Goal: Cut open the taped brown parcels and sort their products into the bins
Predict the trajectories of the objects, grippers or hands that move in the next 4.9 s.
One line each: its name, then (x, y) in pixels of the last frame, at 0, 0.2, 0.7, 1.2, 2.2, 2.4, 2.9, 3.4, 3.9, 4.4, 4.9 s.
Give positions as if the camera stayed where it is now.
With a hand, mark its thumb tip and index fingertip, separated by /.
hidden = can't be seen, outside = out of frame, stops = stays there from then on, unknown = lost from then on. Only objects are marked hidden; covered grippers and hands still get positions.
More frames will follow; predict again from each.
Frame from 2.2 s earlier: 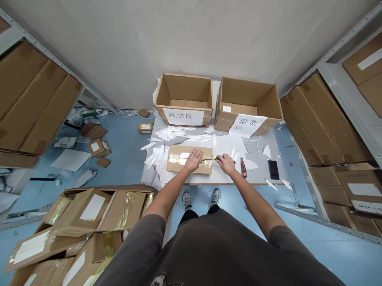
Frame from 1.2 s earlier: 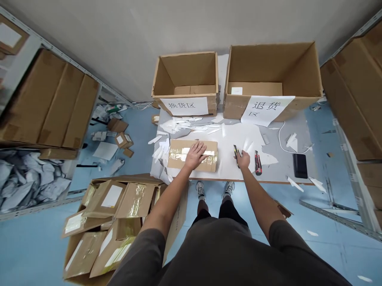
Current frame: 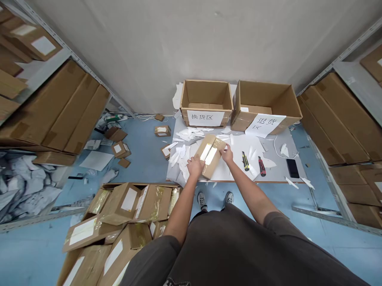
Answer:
taped brown cardboard parcel: (209, 156) (210, 156) (209, 156) (208, 161) (201, 157) (200, 157) (196, 156) stops
green and pink product box: hidden hidden (217, 160) (217, 160) (199, 159) (199, 158) (198, 155) (241, 163) (264, 142) (269, 145) (272, 140)
left hand: (203, 161)/(197, 156) (200, 158)/(200, 157) (206, 163)/(207, 161) (203, 183)/(204, 173) (200, 178)/(199, 174) (201, 178)/(200, 175) (196, 180)/(194, 172) (221, 157)/(228, 148) (242, 152)/(234, 147) (251, 161)/(237, 146) (249, 153)/(234, 141)

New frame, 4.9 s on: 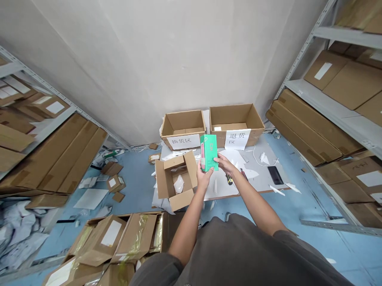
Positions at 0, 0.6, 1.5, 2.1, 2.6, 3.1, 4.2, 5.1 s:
green and pink product box: (209, 153) (210, 154) (207, 153) (207, 153) (211, 155) (207, 156) (215, 160) (216, 171)
right hand: (212, 159)/(210, 156) (208, 161)/(212, 155) (210, 162)/(211, 155) (209, 161)/(212, 152) (210, 162)/(212, 152) (207, 163)/(213, 154) (214, 165)/(215, 157) (215, 176)/(216, 169)

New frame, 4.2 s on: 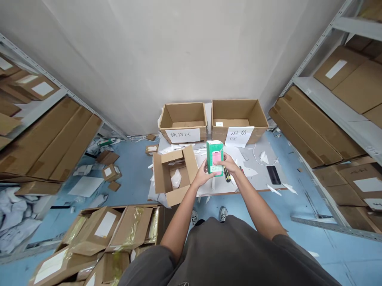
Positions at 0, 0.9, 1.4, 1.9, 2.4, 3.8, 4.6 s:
green and pink product box: (215, 158) (215, 164) (216, 164) (213, 164) (213, 164) (210, 166) (213, 184)
light green bottle: hidden hidden hidden hidden (213, 166) (216, 155) (206, 152)
left hand: (216, 175)/(209, 157) (214, 168)/(215, 161) (213, 164)/(216, 165) (210, 166)/(213, 164) (215, 173)/(214, 159) (217, 172)/(212, 156) (216, 166)/(202, 152)
right hand: (214, 163)/(216, 155) (213, 173)/(215, 166) (212, 174)/(216, 163) (216, 170)/(218, 160) (221, 165)/(221, 160) (221, 149)/(225, 148) (208, 162)/(208, 149)

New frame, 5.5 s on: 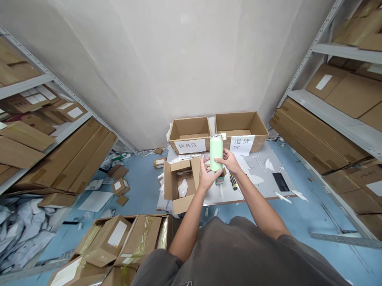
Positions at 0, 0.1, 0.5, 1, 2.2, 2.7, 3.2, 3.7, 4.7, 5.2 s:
green and pink product box: (220, 178) (220, 178) (220, 178) (220, 178) (220, 178) (220, 178) (220, 178) (220, 178) (218, 170) (218, 169)
light green bottle: (216, 153) (216, 152) (216, 152) (213, 152) (216, 153) (218, 154) (217, 155) (218, 155) (222, 168) (222, 169)
left hand: (222, 170)/(205, 154) (223, 170)/(207, 155) (222, 169)/(208, 156) (218, 169)/(208, 156) (223, 171)/(210, 155) (223, 170)/(209, 155) (223, 171)/(210, 156) (222, 170)/(212, 157) (218, 179)/(217, 171) (219, 176)/(217, 167)
right hand: (214, 159)/(216, 152) (213, 159)/(217, 151) (213, 161)/(215, 153) (215, 161)/(215, 148) (214, 162)/(216, 152) (213, 162)/(218, 151) (213, 161)/(218, 149) (216, 160)/(219, 148) (221, 168)/(224, 161) (219, 173)/(224, 168)

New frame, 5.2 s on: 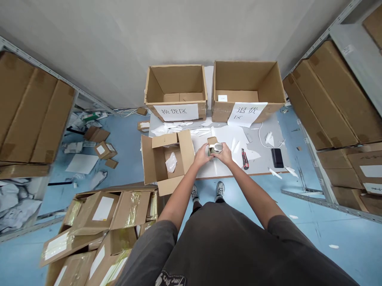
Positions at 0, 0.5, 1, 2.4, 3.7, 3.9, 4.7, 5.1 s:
green and pink product box: (212, 150) (214, 153) (214, 152) (215, 155) (218, 136) (224, 111) (231, 98) (228, 94)
left hand: (213, 157)/(210, 146) (218, 155)/(216, 146) (215, 155)/(215, 151) (209, 156)/(213, 153) (215, 147)/(214, 134) (222, 122)/(223, 105) (237, 97)/(239, 81) (233, 94)/(237, 71)

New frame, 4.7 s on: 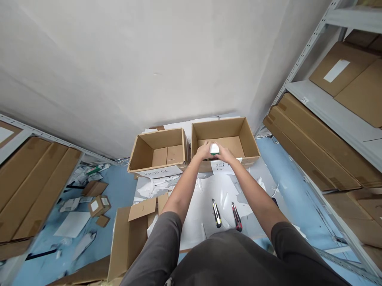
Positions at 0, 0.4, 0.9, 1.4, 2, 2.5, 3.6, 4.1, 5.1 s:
taped brown cardboard parcel: (138, 230) (138, 230) (138, 230) (148, 244) (157, 233) (162, 232) outside outside hidden
left hand: (214, 157)/(214, 142) (207, 158)/(207, 139) (178, 196)/(176, 175) (133, 252)/(130, 230) (145, 279)/(150, 271) outside outside outside outside
right hand: (216, 155)/(215, 141) (218, 155)/(219, 140) (196, 196)/(195, 180) (147, 244)/(144, 226) (172, 261)/(172, 255) (181, 274)/(180, 272) outside outside outside

